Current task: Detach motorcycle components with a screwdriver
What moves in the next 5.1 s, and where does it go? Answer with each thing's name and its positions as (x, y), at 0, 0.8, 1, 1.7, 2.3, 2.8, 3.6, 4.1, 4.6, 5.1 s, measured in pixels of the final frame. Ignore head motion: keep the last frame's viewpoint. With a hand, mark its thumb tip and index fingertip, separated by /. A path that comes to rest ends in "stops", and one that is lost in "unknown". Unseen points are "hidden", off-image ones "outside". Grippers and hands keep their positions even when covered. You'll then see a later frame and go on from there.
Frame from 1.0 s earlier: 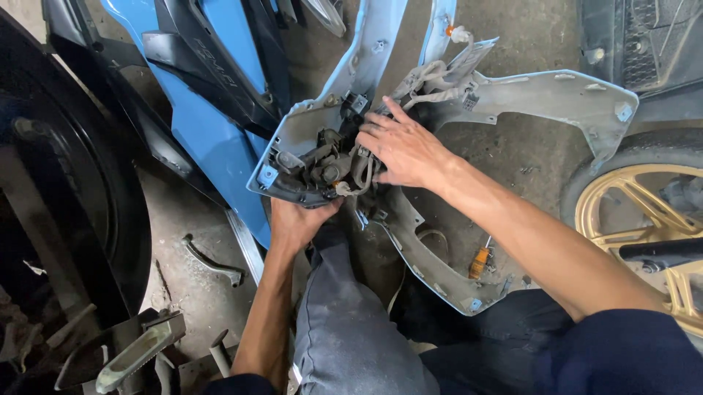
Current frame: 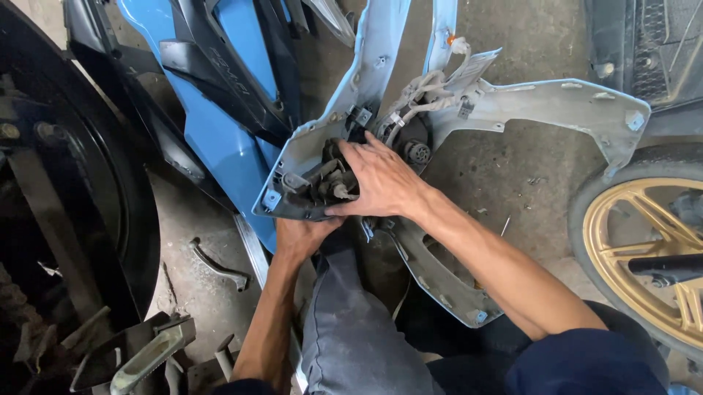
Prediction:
light blue front fairing with wiring: (404, 154) (403, 139) (397, 149) (416, 120) (417, 162) (413, 162) (299, 171) stops
clear-lens turn signal assembly: (327, 182) (339, 159) (383, 124) (463, 124) (451, 125) (436, 118) (377, 151) (332, 146) (262, 138) (259, 112)
left hand: (345, 203)/(337, 188) (347, 203)/(319, 165) (350, 209)/(319, 168) (357, 211)/(330, 166) (362, 215)/(338, 167) (362, 216)/(336, 171) (372, 212)/(340, 133) (330, 200)/(310, 148) (230, 130)/(236, 134) (223, 99)/(244, 97)
right hand: (328, 216)/(337, 144) (334, 207)/(336, 144) (365, 176)/(362, 116) (441, 154)/(452, 79) (523, 116)/(485, 93) (525, 135)/(484, 114) (379, 160)/(373, 150) (328, 176)/(328, 150) (297, 225)/(311, 148) (322, 193)/(307, 138)

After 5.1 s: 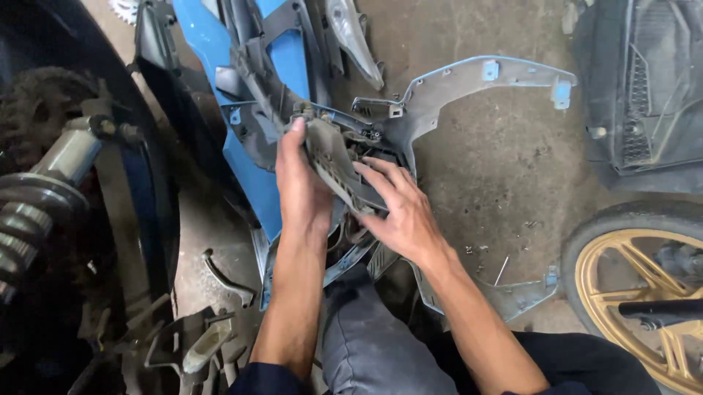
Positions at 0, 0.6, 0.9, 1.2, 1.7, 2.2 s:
light blue front fairing with wiring: (376, 165) (378, 188) (386, 186) (398, 183) (394, 175) (395, 172)
clear-lens turn signal assembly: (319, 137) (398, 94) (411, 21) outside (391, 12) (394, 25)
left hand: (300, 123)/(306, 123) (297, 162)/(270, 159) (291, 161)/(282, 155) (315, 153)/(312, 151) (325, 148)/(308, 138) (329, 145)/(304, 133)
right hand: (359, 212)/(353, 163) (407, 173)/(401, 175) (407, 69)/(413, 54) outside (398, 33)/(398, 32) (397, 58)/(398, 58)

